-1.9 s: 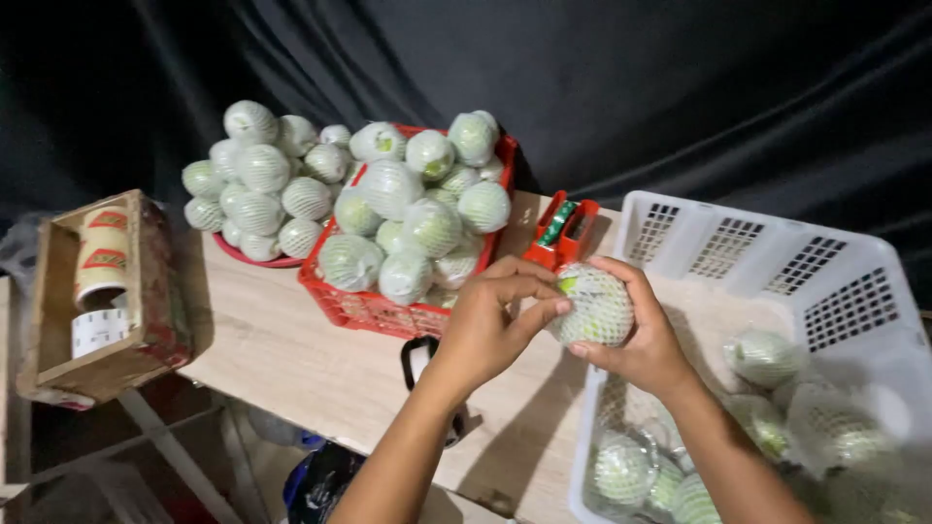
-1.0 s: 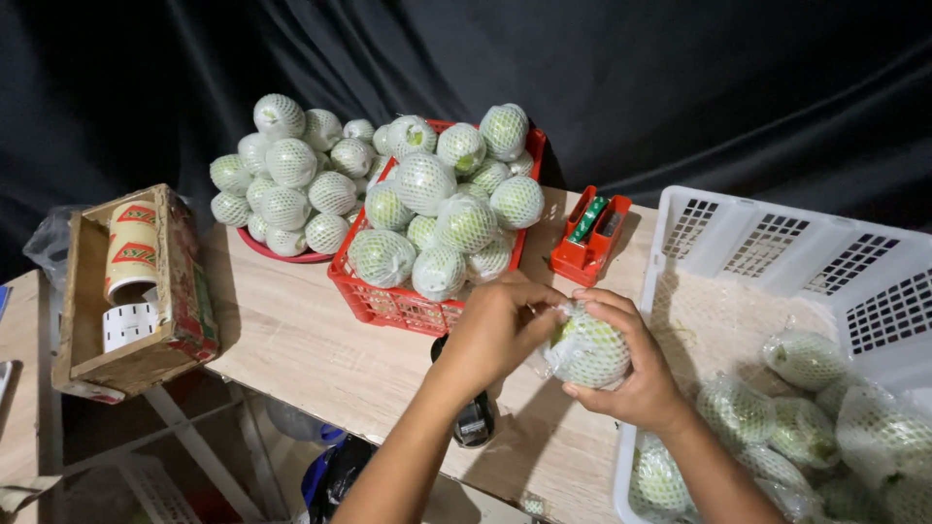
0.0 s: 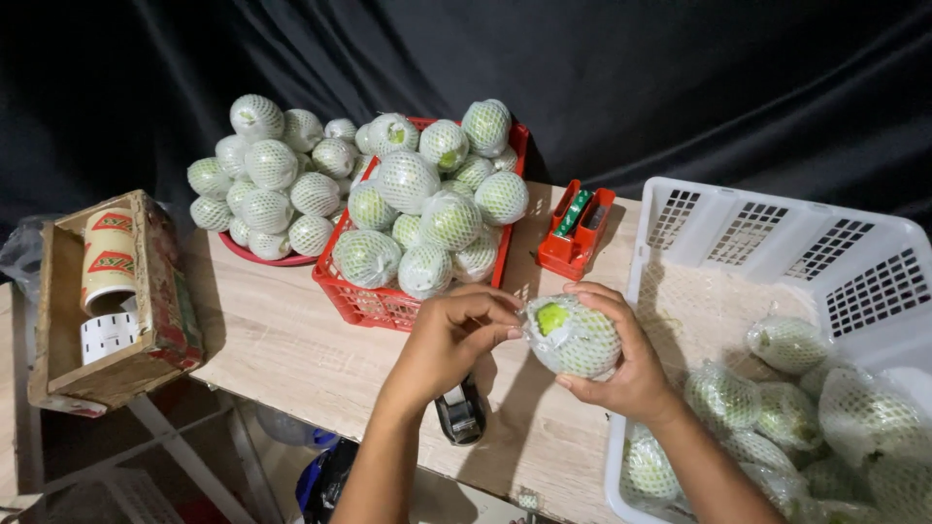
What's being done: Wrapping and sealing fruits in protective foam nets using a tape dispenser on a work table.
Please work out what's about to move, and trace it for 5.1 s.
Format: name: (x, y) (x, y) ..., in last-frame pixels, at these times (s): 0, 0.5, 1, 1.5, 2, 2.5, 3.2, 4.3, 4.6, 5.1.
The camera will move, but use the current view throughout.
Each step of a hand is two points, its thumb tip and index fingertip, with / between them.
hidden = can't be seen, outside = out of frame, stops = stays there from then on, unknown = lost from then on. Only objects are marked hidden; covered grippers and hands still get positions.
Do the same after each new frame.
green guava in white foam net and plastic: (574, 338) (576, 331) (562, 343) (564, 341) (554, 360) (562, 360) (541, 350) (550, 367) stops
left hand: (524, 330)/(522, 325) (525, 306)/(525, 305) (523, 337)/(533, 314) (521, 302)/(520, 299) (503, 351)/(523, 344) (508, 332)/(518, 322) (498, 321)/(508, 311) (518, 333)/(526, 321) (529, 337)/(533, 321) (519, 336)/(524, 322)
right hand: (556, 377)/(582, 296) (560, 377)/(584, 293) (548, 383)/(563, 305) (554, 380)/(569, 299) (549, 399)/(546, 317) (589, 337)/(534, 336) (545, 373)/(549, 314) (581, 319)/(572, 317) (576, 328)/(523, 357) (583, 323)/(522, 349)

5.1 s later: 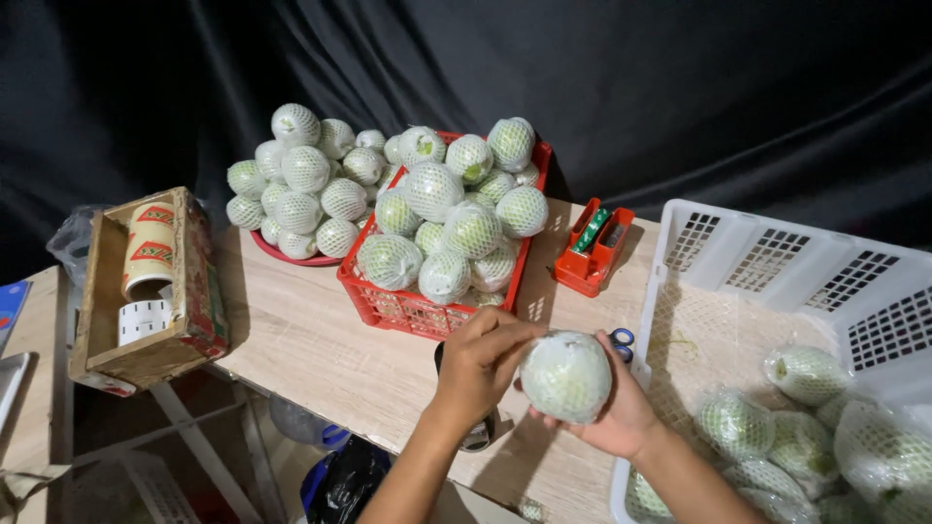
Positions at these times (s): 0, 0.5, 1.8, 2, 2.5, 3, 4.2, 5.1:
green guava in white foam net and plastic: (565, 377) (553, 357) (434, 328) (445, 332) (446, 329) (442, 329) (493, 360) (509, 365)
left hand: (537, 339)/(544, 325) (511, 341)/(507, 335) (451, 347)/(408, 331) (461, 348)/(420, 333) (463, 347)/(421, 331) (456, 346)/(419, 330) (510, 367)/(477, 322) (510, 359)/(488, 333)
right hand: (600, 333)/(538, 355) (541, 392)/(570, 322) (476, 411)/(481, 405) (477, 408)/(468, 413) (473, 425)/(467, 429) (487, 442)/(480, 457) (519, 378)/(500, 342) (528, 348)/(502, 343)

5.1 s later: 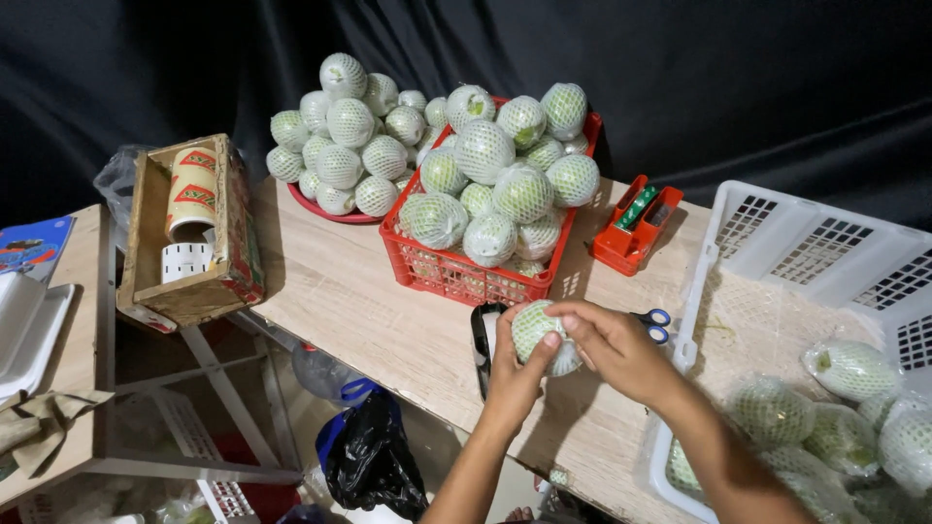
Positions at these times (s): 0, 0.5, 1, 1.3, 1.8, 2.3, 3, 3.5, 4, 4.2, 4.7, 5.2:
green guava in white foam net and plastic: (548, 336) (546, 339) (558, 338) (558, 345) (601, 334) (597, 340) (595, 334) (595, 337) (605, 325) (599, 330) (589, 331) (586, 335)
left hand: (548, 331)/(525, 305) (545, 335)/(531, 311) (551, 335)/(543, 311) (556, 344)/(541, 315) (581, 336)/(578, 316) (569, 316)/(564, 316) (559, 318)/(555, 321) (567, 348)/(559, 335) (543, 313)/(542, 310) (573, 328)/(551, 326) (535, 314)/(527, 315) (512, 299)/(511, 295)
right hand: (572, 319)/(545, 313) (559, 344)/(560, 323) (592, 322)/(566, 306) (583, 310)/(555, 312) (623, 297)/(578, 296) (622, 319)/(572, 296) (614, 319)/(578, 290) (608, 329)/(574, 296) (623, 319)/(598, 284) (613, 326)/(589, 285) (591, 329)/(585, 288) (577, 343)/(585, 295)

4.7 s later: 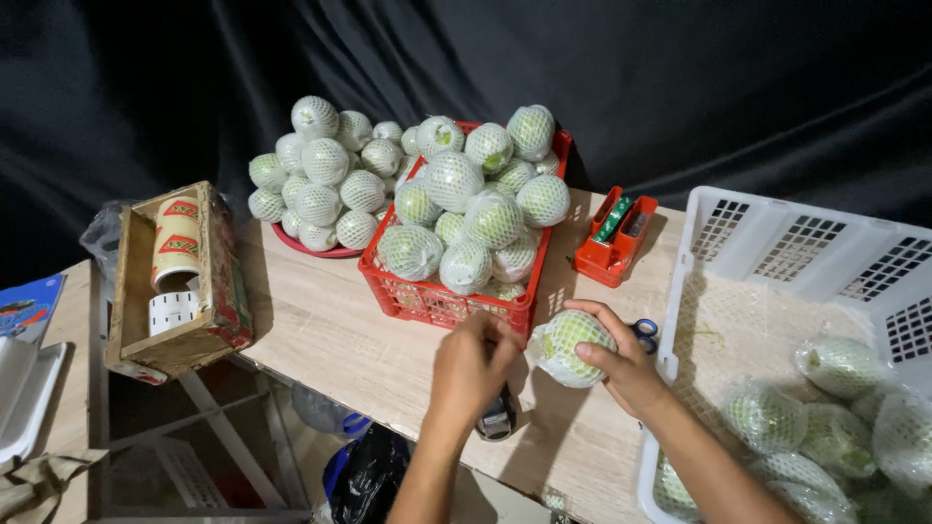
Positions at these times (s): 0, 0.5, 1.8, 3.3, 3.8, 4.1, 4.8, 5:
green guava in white foam net and plastic: (572, 348) (571, 352) (585, 339) (569, 360) (546, 351) (546, 368) (547, 352) (562, 369)
left hand: (515, 336)/(509, 337) (494, 322)/(493, 318) (556, 337)/(543, 347) (540, 353)/(549, 347) (501, 330)/(509, 320) (510, 333)/(517, 326) (513, 333)/(519, 317) (534, 335)/(541, 324)
right hand: (573, 346)/(566, 305) (562, 361)/(567, 311) (589, 328)/(583, 297) (591, 319)/(555, 316) (531, 380)/(563, 318) (587, 323)/(523, 347) (597, 316)/(576, 317) (574, 326)/(527, 359)

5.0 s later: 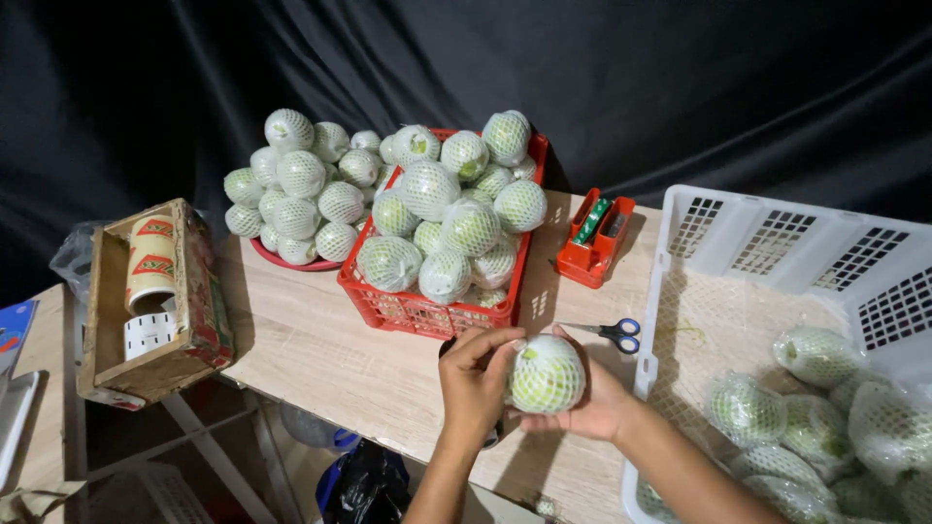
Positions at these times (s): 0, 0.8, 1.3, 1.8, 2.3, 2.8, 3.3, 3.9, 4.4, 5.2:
green guava in white foam net and plastic: (545, 374) (532, 362) (539, 347) (474, 354) (437, 340) (447, 343) (447, 343) (453, 346) (478, 351) (493, 363)
left hand: (514, 342)/(521, 331) (498, 343)/(493, 336) (514, 359)/(518, 346) (466, 376)/(459, 334) (450, 357)/(419, 352) (466, 358)/(423, 353) (466, 357)/(424, 355) (463, 364)/(409, 329) (511, 382)/(456, 320) (454, 362)/(473, 329)
right hand: (555, 330)/(511, 365) (553, 360)/(538, 324) (535, 374)/(554, 315) (505, 390)/(527, 329) (480, 411)/(488, 428) (494, 411)/(493, 426) (510, 447)/(510, 461) (494, 471)/(473, 451) (503, 385)/(495, 333) (530, 381)/(530, 327)

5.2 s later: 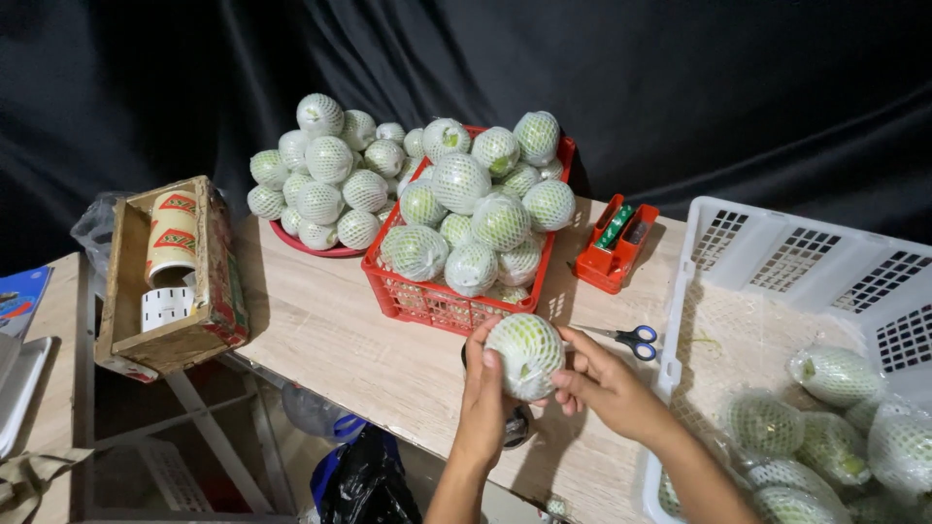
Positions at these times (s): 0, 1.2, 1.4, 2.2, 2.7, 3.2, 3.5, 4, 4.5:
green guava in white foam net and plastic: (524, 357) (515, 157) (512, 160) (520, 172) stops
green guava in white foam net and plastic: (836, 376) (836, 376) (836, 376) (823, 374) (842, 376) (865, 292) (833, 300) (721, 353) (663, 373)
left hand: (488, 353)/(503, 322) (532, 194)/(518, 133) (509, 178)/(520, 148) (793, 383)/(783, 341) (831, 408)/(817, 349) (840, 338)/(789, 260) (822, 358)/(776, 264) (675, 354)/(673, 342) (619, 353)/(635, 299)
right hand: (556, 378)/(556, 326) (596, 316)/(564, 323) (595, 316)/(566, 323) (811, 356)/(820, 337) (836, 354)/(822, 339) (866, 304)/(842, 305) (771, 316)/(797, 271) (666, 392)/(683, 311) (625, 402)/(641, 323)

